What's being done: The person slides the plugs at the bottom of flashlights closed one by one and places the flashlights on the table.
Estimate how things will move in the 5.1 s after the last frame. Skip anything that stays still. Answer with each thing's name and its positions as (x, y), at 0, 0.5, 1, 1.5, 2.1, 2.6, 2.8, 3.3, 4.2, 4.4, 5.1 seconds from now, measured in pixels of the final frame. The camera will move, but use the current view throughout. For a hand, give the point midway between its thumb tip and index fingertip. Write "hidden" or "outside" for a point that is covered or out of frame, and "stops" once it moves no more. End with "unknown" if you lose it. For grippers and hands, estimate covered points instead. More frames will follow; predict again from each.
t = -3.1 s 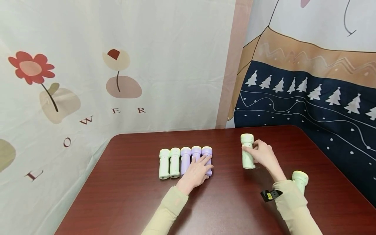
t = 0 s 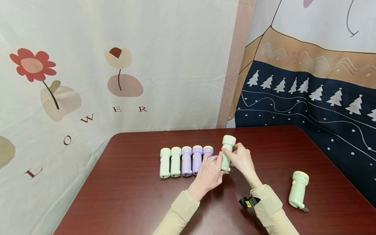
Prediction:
light green flashlight: (227, 153) (228, 154) (228, 154) (228, 155) (228, 155) (227, 159) (229, 161) (223, 159) (218, 160) stops
left hand: (219, 162) (219, 162) (219, 163) (219, 163) (216, 164) (218, 167) (213, 172) stops
right hand: (224, 150) (224, 150) (224, 151) (224, 151) (223, 152) (222, 156) (224, 158) (218, 157) (213, 158) (213, 158) (228, 154)

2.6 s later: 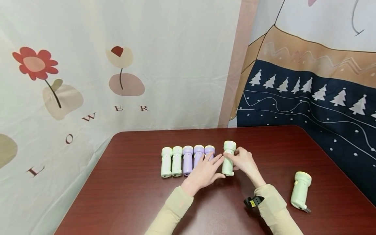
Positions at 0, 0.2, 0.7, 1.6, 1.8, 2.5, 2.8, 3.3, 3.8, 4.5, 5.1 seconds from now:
light green flashlight: (229, 159) (231, 161) (225, 159) (220, 160) stops
light green flashlight: (301, 190) (301, 190) (301, 190) (301, 190) (301, 190) (301, 190) (301, 190) (301, 190) (299, 190) (299, 189) (291, 178)
left hand: (220, 167) (215, 172) (211, 175) (211, 174) (212, 173) (213, 173) (216, 172) stops
right hand: (224, 155) (226, 157) (219, 156) (214, 158) (214, 157) (230, 153) (255, 152) (292, 169) (293, 183) (292, 183) (284, 173)

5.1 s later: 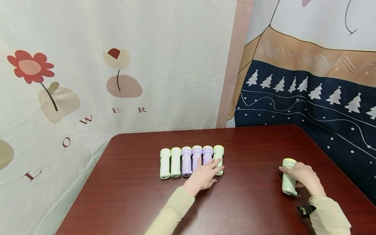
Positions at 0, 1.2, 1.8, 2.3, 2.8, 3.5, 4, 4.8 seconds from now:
light green flashlight: (289, 177) (260, 160) (247, 158) (240, 158) (237, 158) stops
left hand: (215, 174) (217, 174) (221, 170) (227, 168) stops
right hand: (282, 172) (255, 154) (243, 151) (236, 151) (233, 150) stops

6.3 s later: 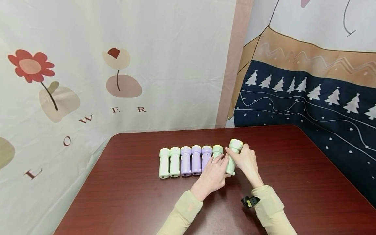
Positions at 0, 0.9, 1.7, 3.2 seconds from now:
left hand: (224, 165) (224, 165) (219, 174) (226, 177)
right hand: (229, 150) (230, 151) (229, 152) (221, 157)

